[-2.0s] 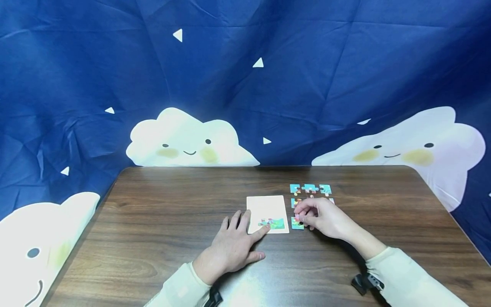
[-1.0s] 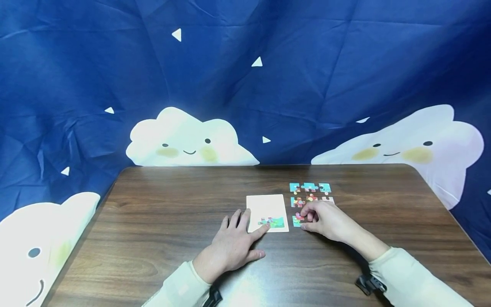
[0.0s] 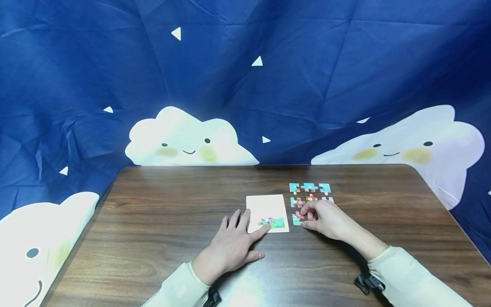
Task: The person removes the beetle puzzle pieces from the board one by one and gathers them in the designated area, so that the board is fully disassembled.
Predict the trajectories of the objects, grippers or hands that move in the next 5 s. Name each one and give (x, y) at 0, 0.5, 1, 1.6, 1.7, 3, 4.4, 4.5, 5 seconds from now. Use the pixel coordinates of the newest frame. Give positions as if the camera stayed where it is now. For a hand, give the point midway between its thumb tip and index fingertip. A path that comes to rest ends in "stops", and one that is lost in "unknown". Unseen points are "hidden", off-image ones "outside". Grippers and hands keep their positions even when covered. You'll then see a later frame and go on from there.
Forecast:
green edge puzzle piece: (266, 223) (266, 223) (266, 223) (266, 223) (266, 223) (266, 223) (274, 216) (275, 216) (281, 216)
right hand: (306, 221) (305, 221) (296, 216) (278, 218) (276, 219) (276, 219) (284, 210) (285, 210) (291, 211)

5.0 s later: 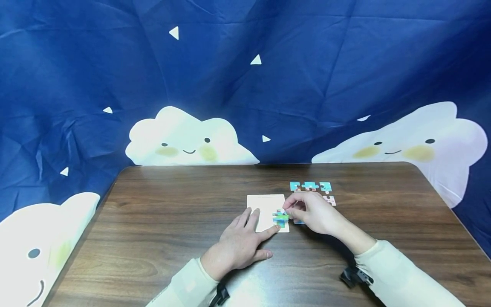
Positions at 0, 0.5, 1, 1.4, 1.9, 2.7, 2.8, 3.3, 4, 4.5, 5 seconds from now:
green edge puzzle piece: (281, 216) (290, 215) (299, 217) (305, 217) (311, 217) stops
right hand: (292, 210) (298, 210) (308, 212) (314, 212) (320, 213) (323, 212) (323, 213) (323, 219) (324, 218) (324, 219) (315, 215)

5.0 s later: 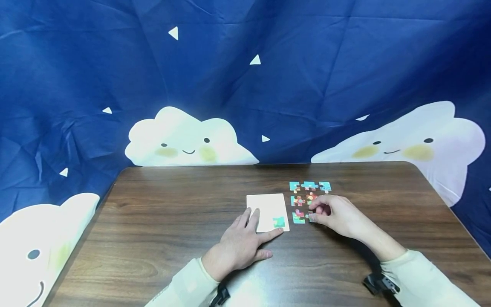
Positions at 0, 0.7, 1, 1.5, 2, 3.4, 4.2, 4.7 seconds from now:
teal and green corner puzzle piece: (279, 222) (279, 222) (279, 222) (279, 222) (279, 222) (279, 222) (284, 218) (296, 216)
right hand: (315, 214) (292, 216) (287, 217) (285, 216) (284, 217) (285, 215) (290, 211) (300, 209)

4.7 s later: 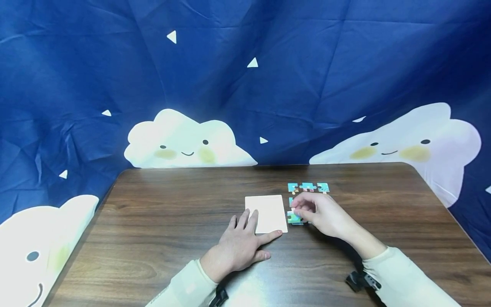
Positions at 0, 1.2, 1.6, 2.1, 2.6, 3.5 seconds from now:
teal and green corner puzzle piece: (294, 217) (322, 218) (330, 218) stops
right hand: (298, 210) (327, 211) (335, 212) (336, 211) (338, 218) (339, 219)

